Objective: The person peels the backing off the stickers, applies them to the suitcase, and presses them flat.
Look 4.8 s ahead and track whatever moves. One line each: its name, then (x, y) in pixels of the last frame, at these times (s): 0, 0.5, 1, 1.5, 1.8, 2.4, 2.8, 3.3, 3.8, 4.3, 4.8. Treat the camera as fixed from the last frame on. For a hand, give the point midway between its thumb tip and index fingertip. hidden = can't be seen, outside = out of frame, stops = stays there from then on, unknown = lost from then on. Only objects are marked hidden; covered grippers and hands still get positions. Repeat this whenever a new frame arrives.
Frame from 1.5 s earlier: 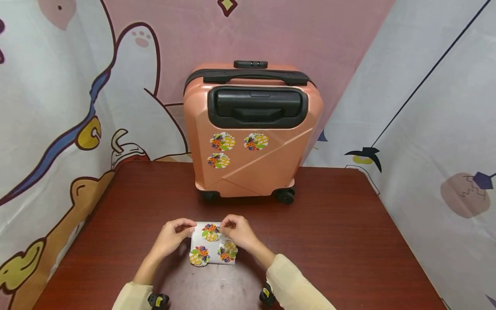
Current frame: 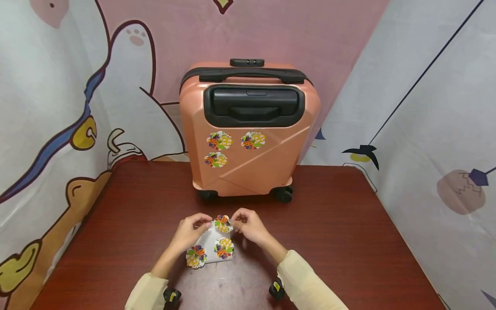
round colorful fruit sticker: (223, 224) (225, 223) (232, 213) (238, 197) (238, 190) (240, 180) (241, 177) stops
left hand: (215, 224) (222, 223) (229, 212) (234, 196) (235, 188) (236, 180) stops
right hand: (237, 223) (240, 223) (247, 213) (251, 197) (251, 189) (253, 180) (255, 177) stops

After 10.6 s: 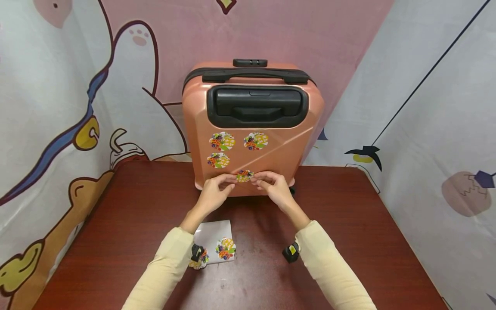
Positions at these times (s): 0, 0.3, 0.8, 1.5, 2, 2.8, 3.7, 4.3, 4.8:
left hand: (240, 182) (241, 183) (238, 184) (230, 187) (215, 196) (194, 221) (194, 248) (196, 245) (202, 239)
right hand: (260, 179) (260, 182) (259, 183) (258, 189) (254, 198) (243, 225) (237, 240) (235, 239) (238, 235)

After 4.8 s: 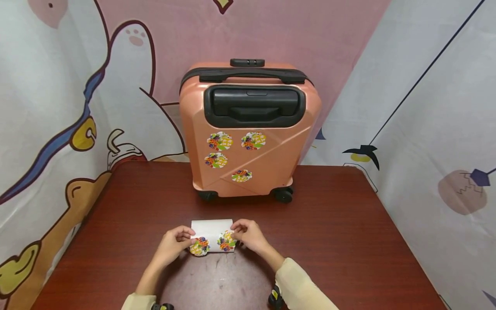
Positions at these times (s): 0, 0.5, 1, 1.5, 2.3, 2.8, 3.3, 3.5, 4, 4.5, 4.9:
round colorful fruit sticker: (227, 240) (230, 239) (231, 240) (231, 241) (231, 243) (230, 241) (234, 238) (235, 237) (235, 231) (236, 226) (236, 225)
left hand: (200, 239) (204, 237) (206, 235) (206, 234) (205, 236) (201, 238) (199, 238) (198, 239) (198, 231) (219, 227) (232, 227)
right hand: (237, 234) (238, 231) (236, 232) (237, 234) (238, 235) (241, 235) (246, 233) (247, 233) (248, 227) (250, 221) (250, 221)

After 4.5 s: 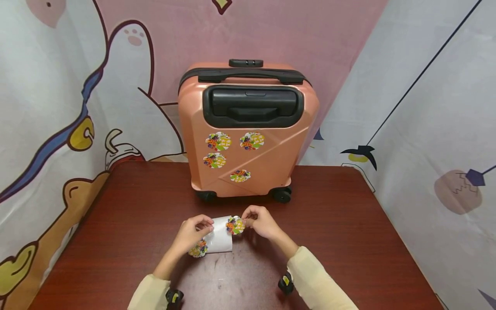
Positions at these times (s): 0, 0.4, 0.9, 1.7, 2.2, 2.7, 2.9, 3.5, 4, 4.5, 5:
round colorful fruit sticker: (235, 226) (235, 225) (242, 216) (253, 187) (258, 173) (261, 167) stops
left hand: (218, 227) (231, 227) (238, 217) (250, 188) (255, 174) (258, 167) (258, 166) (259, 165) (258, 165) (255, 168) (256, 169)
right hand: (248, 221) (249, 221) (254, 215) (267, 186) (271, 173) (274, 167) (276, 166) (276, 164) (276, 164) (277, 166) (268, 174)

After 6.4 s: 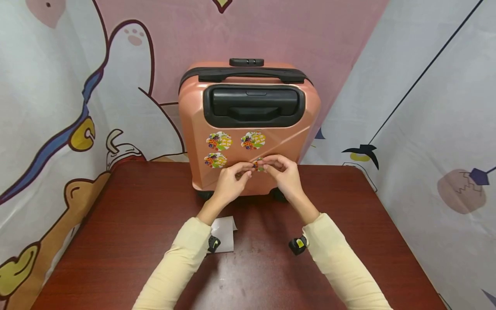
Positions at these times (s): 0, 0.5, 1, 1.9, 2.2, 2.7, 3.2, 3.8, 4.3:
left hand: (258, 169) (259, 169) (259, 170) (259, 170) (260, 170) (259, 170) (259, 172) (254, 175) (245, 180)
right hand: (268, 164) (267, 173) (271, 161) (276, 160) (279, 166) (282, 162) (284, 166) (280, 172) (276, 179)

